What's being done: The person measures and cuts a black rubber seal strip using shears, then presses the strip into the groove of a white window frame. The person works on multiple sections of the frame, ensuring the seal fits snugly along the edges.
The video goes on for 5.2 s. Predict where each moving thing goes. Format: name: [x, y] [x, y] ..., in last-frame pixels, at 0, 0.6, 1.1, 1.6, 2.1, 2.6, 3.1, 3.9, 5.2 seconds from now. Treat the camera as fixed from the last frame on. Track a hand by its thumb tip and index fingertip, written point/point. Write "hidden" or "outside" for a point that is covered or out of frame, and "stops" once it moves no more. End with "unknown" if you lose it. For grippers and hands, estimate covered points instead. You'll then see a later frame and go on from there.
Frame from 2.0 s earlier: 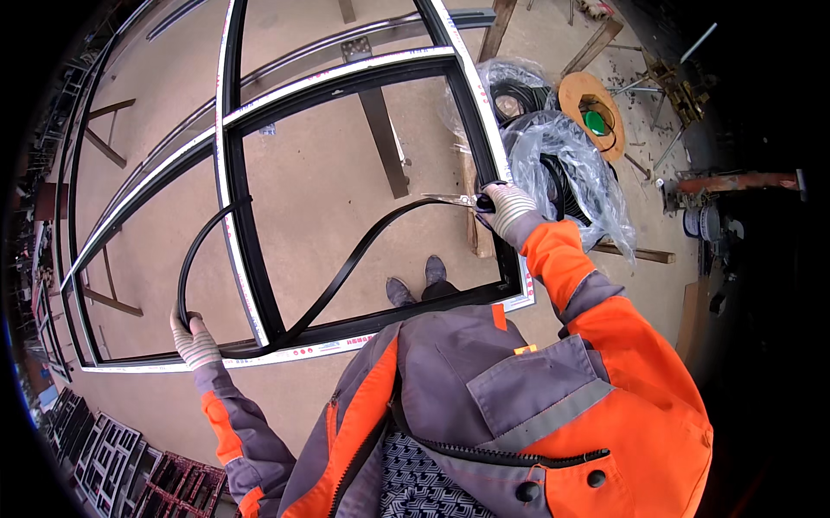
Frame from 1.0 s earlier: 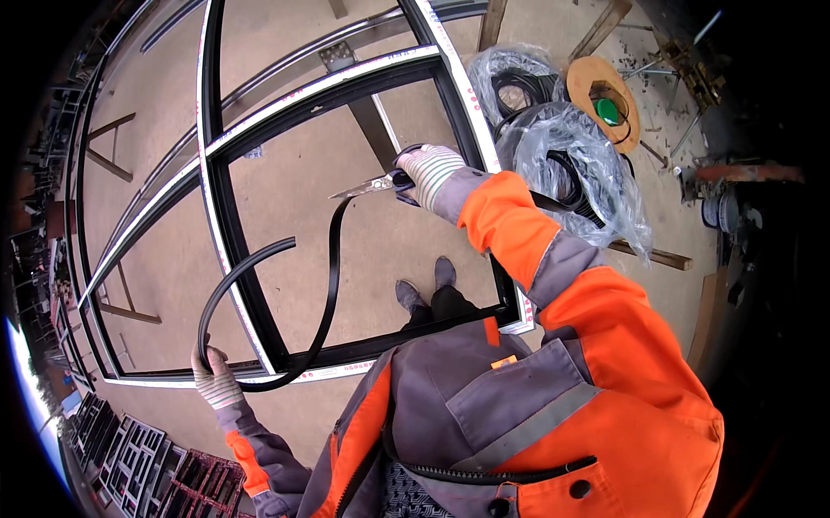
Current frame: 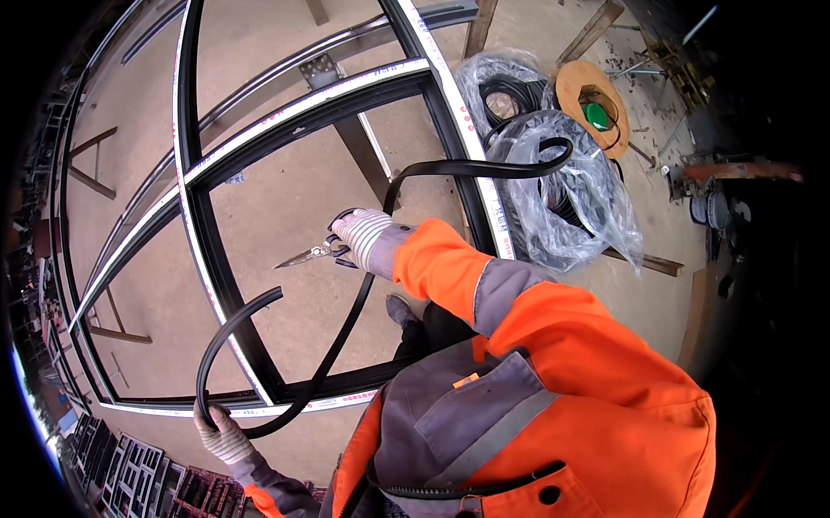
metal shears with dark handles: [320, 251] [432, 180] [465, 181] [573, 230] [568, 302] [566, 303] [566, 299] [575, 307] [575, 307]
black rubber seal strip: [359, 300] [359, 259] [389, 253] [393, 273] [411, 283] [416, 288] [416, 291] [377, 247] [372, 258]
left hand: [212, 405]/[202, 391] [225, 386]/[215, 374] [230, 382]/[220, 370] [240, 361]/[233, 348] [258, 337]/[247, 322] [276, 332]/[266, 315] [289, 311]/[281, 290] [237, 235]/[235, 223] [373, 247]/[376, 234]
right hand: [348, 250]/[345, 235] [437, 200]/[449, 185] [468, 200]/[485, 185] [566, 244]/[577, 241] [562, 318]/[575, 314] [560, 321]/[573, 313] [562, 315]/[576, 310] [440, 164]/[445, 168] [368, 280]/[378, 273]

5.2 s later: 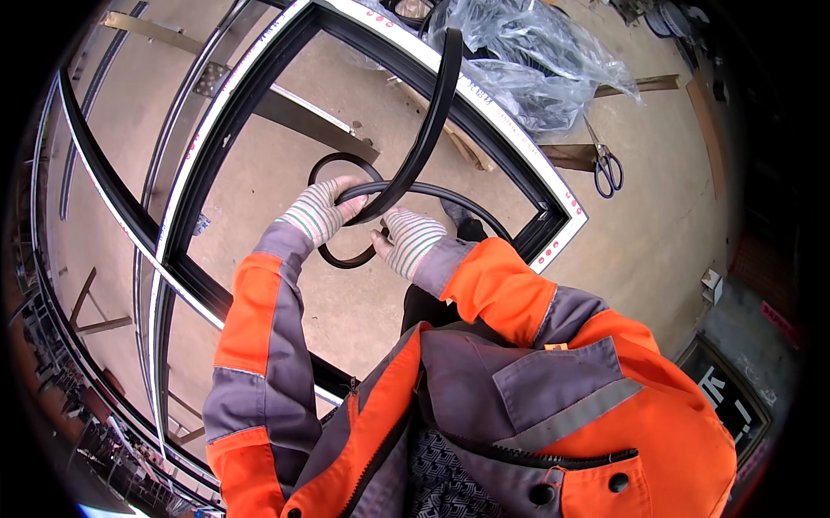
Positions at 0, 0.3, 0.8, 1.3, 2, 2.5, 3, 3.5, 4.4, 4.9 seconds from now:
black rubber seal strip: [370, 211] [388, 202] [391, 186] [377, 160] [324, 212] [334, 176] [339, 200] [282, 261] [321, 231] [399, 172]
left hand: [363, 199]/[360, 186] [371, 200]/[370, 187] [399, 208]/[386, 174] [380, 175]/[361, 169] [246, 163]/[235, 151] [262, 160]/[250, 149] [230, 169]/[222, 158] [103, 298]/[99, 289] [205, 246]/[203, 258] [383, 177]/[410, 191]
right hand: [379, 236]/[386, 223] [437, 205]/[445, 182] [433, 213]/[441, 215] [478, 206]/[480, 210] [524, 191]/[521, 195] [520, 196]/[518, 199] [516, 200]/[516, 202] [516, 200]/[515, 199] [507, 188]/[508, 187] [488, 189]/[487, 197]

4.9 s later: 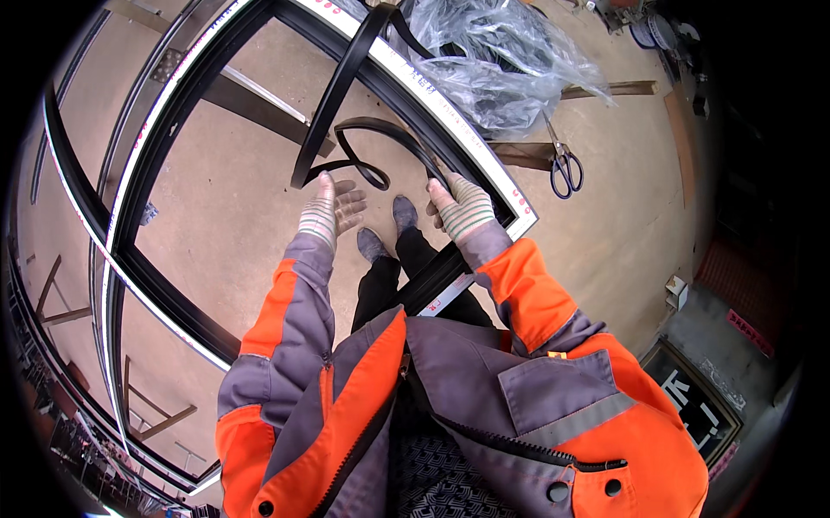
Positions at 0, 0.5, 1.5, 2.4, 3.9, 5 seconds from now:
black rubber seal strip: [337, 164] [380, 145] [365, 146] [371, 159] [315, 209] [412, 184]
left hand: [322, 170]/[352, 185] [418, 152]/[422, 156] [411, 145]/[411, 148] [356, 160]/[352, 154] [370, 250]/[369, 246] [388, 191]/[380, 186]
right hand: [430, 184]/[430, 193] [430, 195]/[434, 189] [439, 189]/[444, 170] [439, 169]/[437, 159] [390, 180]/[402, 165] [513, 248]/[511, 221]

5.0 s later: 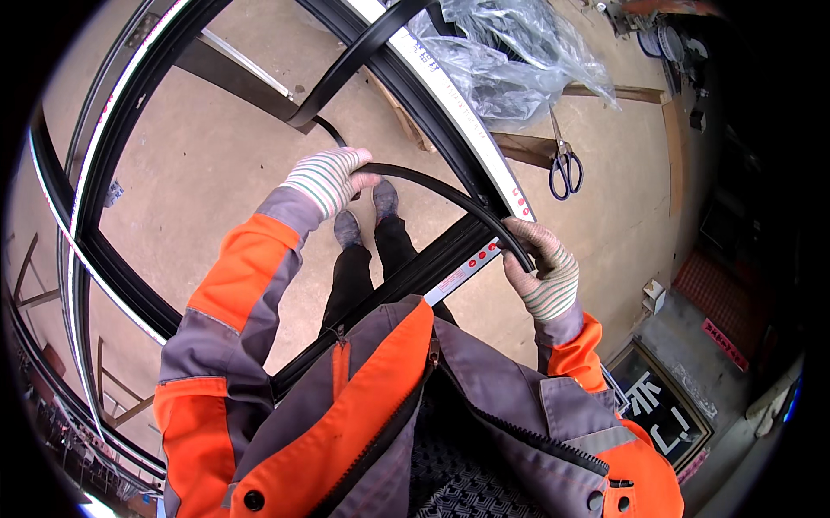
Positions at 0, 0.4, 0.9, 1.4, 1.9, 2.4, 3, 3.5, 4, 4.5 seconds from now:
black rubber seal strip: [402, 172] [383, 172] [378, 141] [380, 116] [363, 102] [377, 107] stops
left hand: [373, 176]/[365, 170] [368, 178]/[359, 167] [370, 174]/[357, 162] [415, 146]/[411, 166] [429, 115]/[415, 132] [424, 109]/[419, 127] [415, 107]/[414, 128] [414, 109]/[403, 127] [422, 106]/[411, 131] [423, 110]/[409, 130]
right hand: [510, 255]/[511, 224] [467, 281]/[465, 231] [440, 211]/[446, 204] [443, 219]/[454, 196] [536, 218]/[549, 198] [495, 217]/[527, 183] [491, 205]/[520, 169] [490, 205]/[521, 166] [492, 203]/[523, 165] [490, 200]/[515, 165]

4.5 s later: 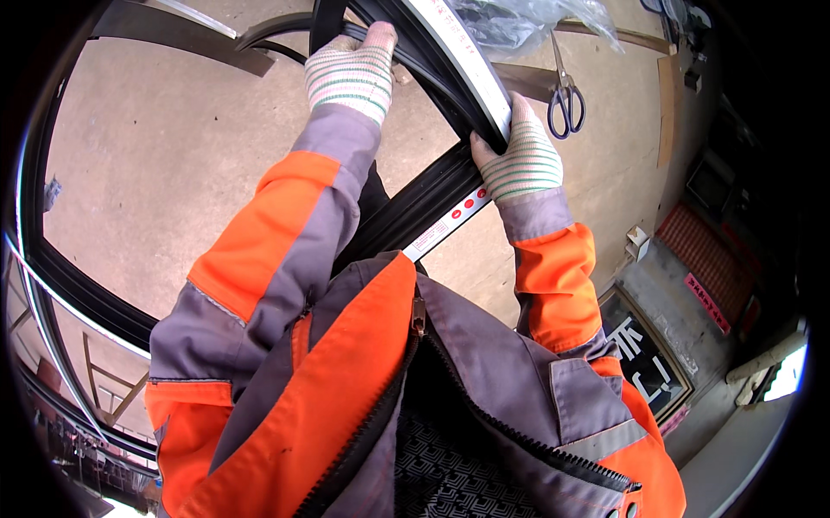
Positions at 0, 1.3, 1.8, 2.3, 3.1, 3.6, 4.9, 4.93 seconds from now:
black rubber seal strip: [324, 22] [335, 20] [338, 18] [341, 17] [339, 17] [339, 15] stops
left hand: [391, 25]/[372, 50] [410, 18]/[393, 55] [410, 20]/[396, 56] [413, 20]/[399, 58] [410, 19]/[398, 57] [408, 19]/[396, 59] [403, 13]/[402, 47] [403, 13]/[402, 47]
right hand: [477, 134]/[509, 93] [472, 124]/[507, 102] [473, 123]/[506, 102] [484, 135]/[518, 105] [484, 141]/[519, 124] [477, 131]/[511, 110] [444, 102]/[489, 89] [444, 103]/[490, 89]

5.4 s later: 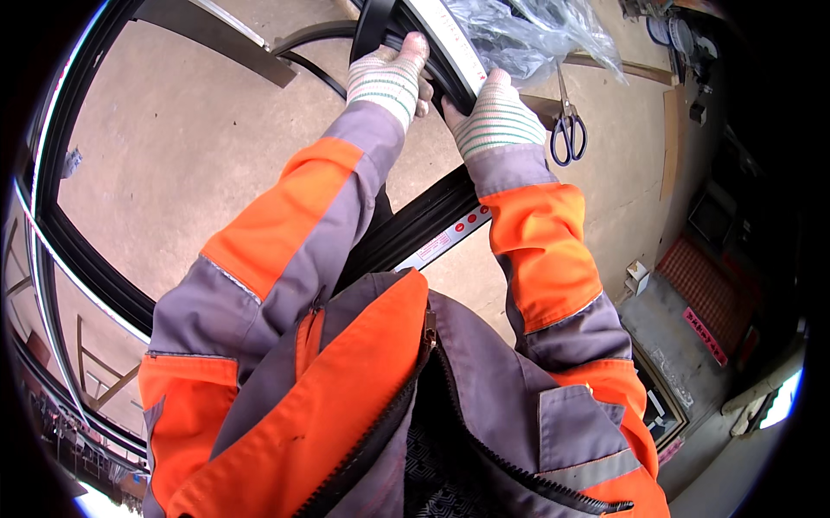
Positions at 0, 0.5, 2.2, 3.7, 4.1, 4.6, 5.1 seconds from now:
black rubber seal strip: [368, 28] [367, 30] [380, 34] [375, 17] [392, 23] [359, 91] [351, 79]
left hand: [423, 35]/[421, 67] [419, 40]/[415, 75] [492, 103]/[491, 97] [481, 102]/[503, 90] [488, 99]/[500, 92] [429, 75]/[498, 35] [413, 70]/[472, 21]
right hand: [446, 101]/[492, 85] [446, 105]/[487, 81] [548, 130]/[517, 128] [537, 130]/[517, 132] [536, 129]/[520, 132] [537, 131]/[519, 136] [536, 134]/[516, 139]

